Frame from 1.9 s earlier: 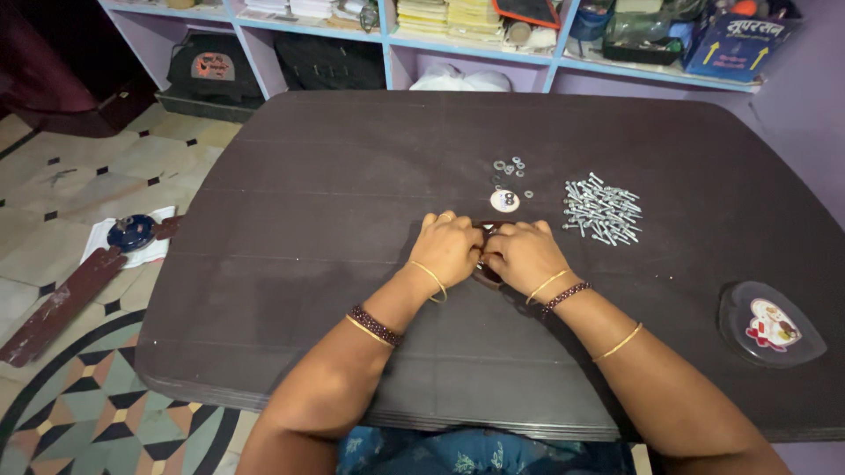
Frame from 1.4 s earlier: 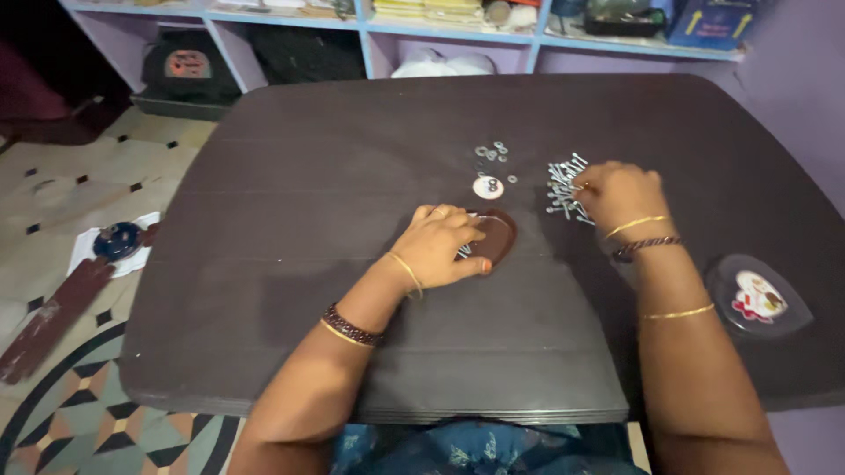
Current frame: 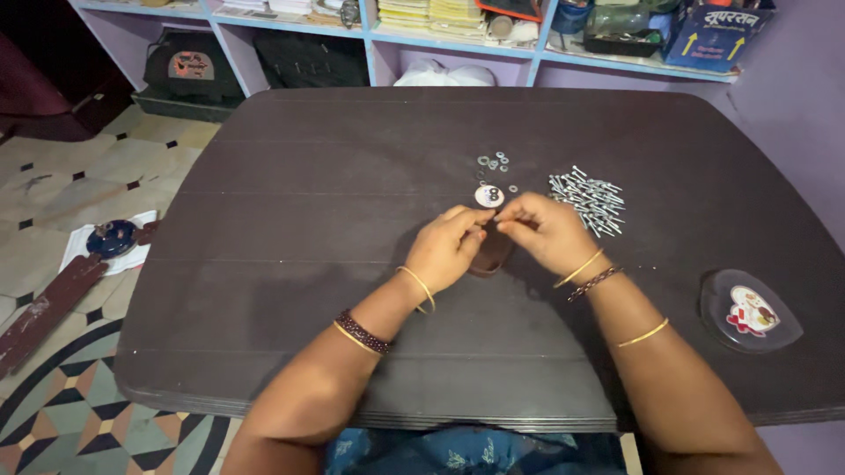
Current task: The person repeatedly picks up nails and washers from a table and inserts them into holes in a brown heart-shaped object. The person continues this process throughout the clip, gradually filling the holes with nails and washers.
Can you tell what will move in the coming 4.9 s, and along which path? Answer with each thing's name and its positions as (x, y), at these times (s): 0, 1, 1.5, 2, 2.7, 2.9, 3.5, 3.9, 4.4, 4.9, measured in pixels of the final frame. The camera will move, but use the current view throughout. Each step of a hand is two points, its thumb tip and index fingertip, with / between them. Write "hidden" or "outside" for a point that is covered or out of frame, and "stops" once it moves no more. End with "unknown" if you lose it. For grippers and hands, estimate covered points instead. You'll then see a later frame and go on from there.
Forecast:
small silver screw: (492, 222) (477, 225) (480, 222) (481, 221) (470, 234) (474, 239) (470, 239) (465, 241) hidden hidden
left hand: (479, 232)/(488, 212) (483, 228)/(471, 228) (478, 222)/(466, 235) (478, 217)/(465, 229) (462, 239)/(465, 233) (463, 242)/(464, 235) (463, 240)/(462, 240) (455, 236)/(457, 236) (491, 248)/(491, 222) (509, 296)/(513, 266)
right hand: (504, 226)/(505, 219) (492, 230)/(488, 223) (486, 233)/(490, 225) (485, 231)/(492, 219) (485, 239)/(479, 234) (486, 242)/(477, 234) (477, 245)/(473, 239) (476, 246)/(470, 239) (591, 191)/(590, 181) (582, 209)/(576, 204)

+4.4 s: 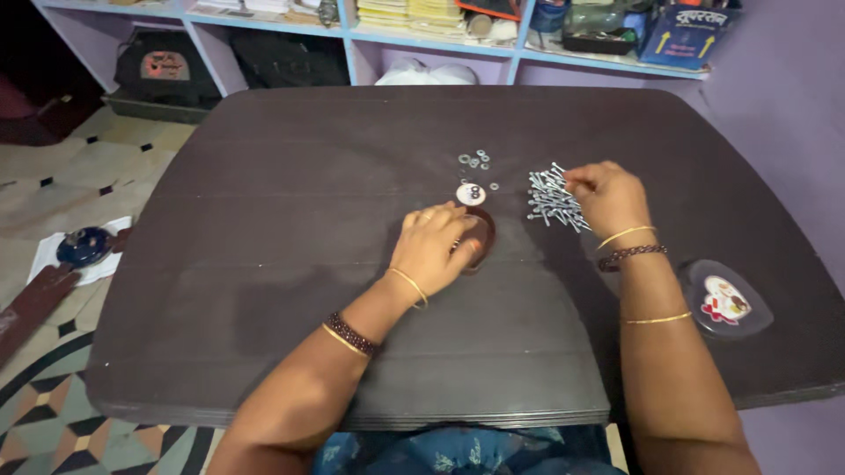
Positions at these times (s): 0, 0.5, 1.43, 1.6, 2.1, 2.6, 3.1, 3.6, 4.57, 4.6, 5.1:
small silver screw: hidden hidden (473, 220) (466, 227) (456, 225) (462, 225) (453, 213) (452, 232) stops
left hand: (474, 244)/(474, 218) (493, 291)/(496, 261) (470, 227)/(471, 213) (469, 234)/(469, 227) (454, 213)/(458, 218) (457, 223)/(460, 215) (418, 199)/(423, 190) (441, 230)/(449, 219) (465, 249)/(449, 226) (464, 248)/(448, 226) (466, 244)/(478, 225)
right hand: (571, 185)/(569, 175) (563, 203)/(557, 199) (475, 225)/(483, 213) (468, 238)/(474, 221) (464, 232)/(467, 223) (468, 229)/(473, 224) (461, 218)/(465, 217) (465, 230)/(464, 232) (549, 209)/(552, 211) (548, 210)/(551, 212) (524, 226)/(531, 224)

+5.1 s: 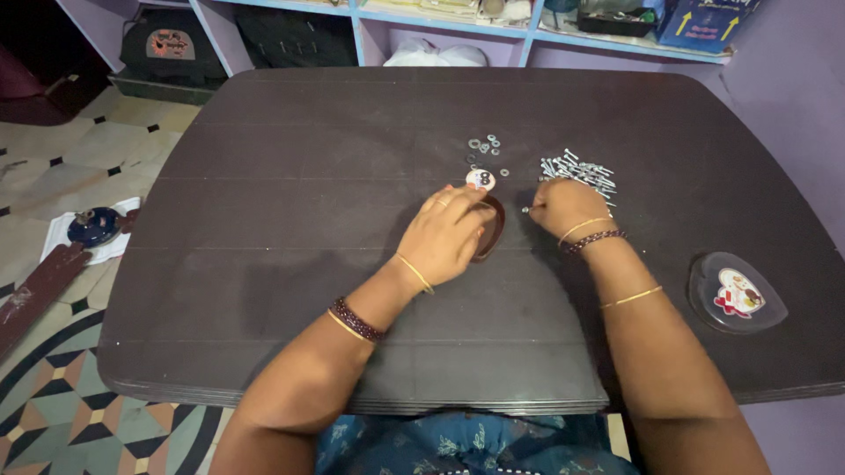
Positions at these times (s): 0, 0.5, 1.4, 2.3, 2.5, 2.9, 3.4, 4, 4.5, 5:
small silver screw: (528, 210) (495, 193) (466, 198) (466, 198) (464, 198) (464, 202) (480, 197) hidden hidden hidden
small silver screw: hidden hidden hidden hidden hidden hidden hidden (524, 210) (526, 211) (505, 192)
left hand: (475, 232)/(488, 212) (485, 220)/(490, 193) (461, 192)/(450, 209) (463, 194)/(449, 206) (460, 192)/(449, 208) (460, 187)/(455, 212) (424, 187)/(430, 180) (451, 219)/(460, 209) (479, 230)/(476, 187) (465, 219)/(477, 197)
right hand: (535, 214)/(541, 213) (502, 192)/(502, 185) (469, 207)/(476, 199) (469, 208)/(474, 201) (466, 210)/(471, 201) (467, 213)/(470, 208) (489, 201)/(491, 197) (516, 188)/(513, 184) (532, 210)/(526, 198) (511, 199)/(514, 193)

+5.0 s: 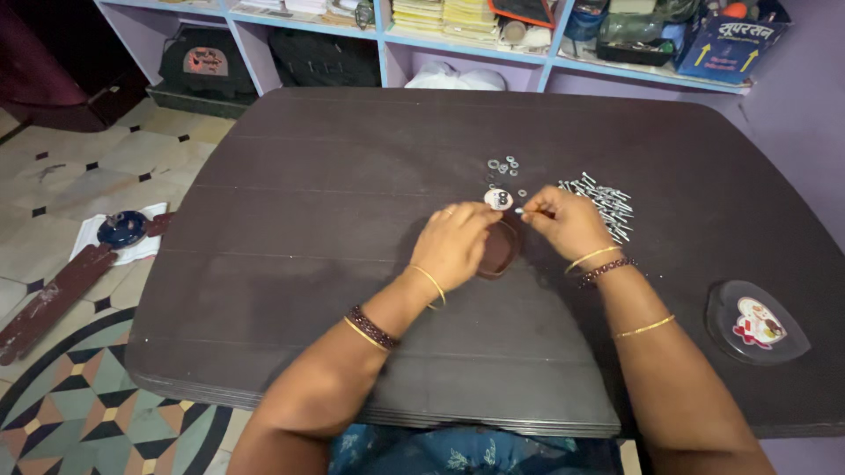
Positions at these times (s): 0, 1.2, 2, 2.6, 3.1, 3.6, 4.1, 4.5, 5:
small silver screw: (522, 211) (486, 223) (483, 222) (480, 224) (478, 223) (516, 198) (482, 227) stops
left hand: (483, 235)/(495, 215) (485, 224)/(475, 227) (478, 217)/(471, 224) (477, 213)/(471, 233) (473, 210)/(469, 225) (455, 203)/(454, 203) (458, 224)/(464, 213) (459, 229)/(470, 222) (462, 227)/(464, 225)
right hand: (528, 218)/(531, 213) (490, 226)/(491, 221) (489, 226)/(494, 220) (486, 233)/(490, 227) (488, 230)/(488, 222) (525, 208)/(526, 205) (492, 229)/(494, 228) stops

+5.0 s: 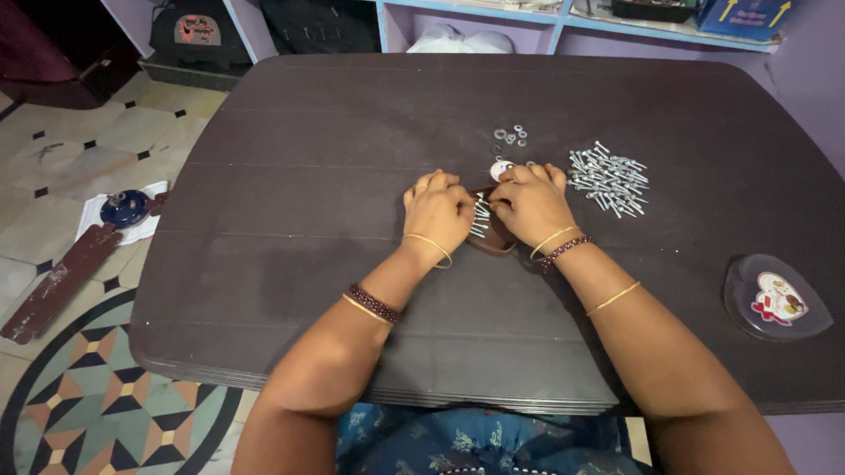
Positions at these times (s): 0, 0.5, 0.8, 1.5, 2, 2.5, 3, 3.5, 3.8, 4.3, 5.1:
small silver screw: hidden hidden hidden hidden hidden (562, 195) (543, 167) (492, 194) (506, 174) (494, 208) (485, 216)
left hand: (467, 203)/(469, 201) (469, 213)/(468, 212) (473, 214)/(475, 213) (487, 217)/(485, 196) (463, 194)/(475, 179) (494, 226)/(508, 210) (485, 198)/(493, 189) (492, 200)/(493, 192) (459, 188)/(476, 174) (462, 211)/(473, 210) (460, 212)/(468, 211)
right hand: (495, 207)/(494, 202) (492, 207)/(492, 204) (494, 206)/(491, 204) (560, 171)/(554, 163) (596, 193)/(591, 189) (566, 195)/(565, 192) (544, 173)/(548, 168) (504, 196)/(500, 182) (519, 183)/(514, 171) (507, 205)/(504, 203) (497, 222)/(498, 222)

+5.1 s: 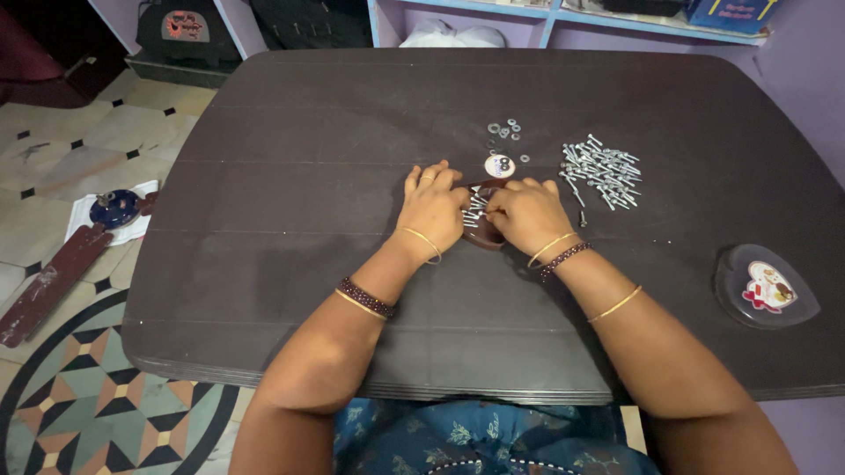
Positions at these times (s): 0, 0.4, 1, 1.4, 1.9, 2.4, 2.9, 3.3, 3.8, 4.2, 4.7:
small silver screw: (481, 210) (495, 192) (479, 201) (480, 200) (477, 199) hidden hidden hidden hidden hidden hidden
small silver screw: (582, 219) (582, 219) (582, 219) (582, 219) (582, 219) (582, 219) (578, 219) (560, 210) (490, 194) (485, 204) (492, 229)
left hand: (455, 206)/(463, 206) (461, 208)/(472, 196) (475, 215)/(475, 190) (474, 215)/(475, 192) (471, 208)/(464, 204) (487, 213)/(489, 190) (503, 249)/(514, 230) (504, 246)/(506, 231) (488, 196)/(480, 194) (482, 206)/(472, 202) (456, 206)/(452, 192)
right hand: (492, 216)/(493, 216) (505, 201)/(504, 200) (489, 193)/(489, 195) (492, 194)/(489, 198) (488, 198)/(483, 197) (586, 173)/(580, 160) (572, 219)/(586, 213) (566, 212)/(555, 207) (495, 197)/(491, 187) (489, 211)/(489, 202) (493, 237)/(493, 234)

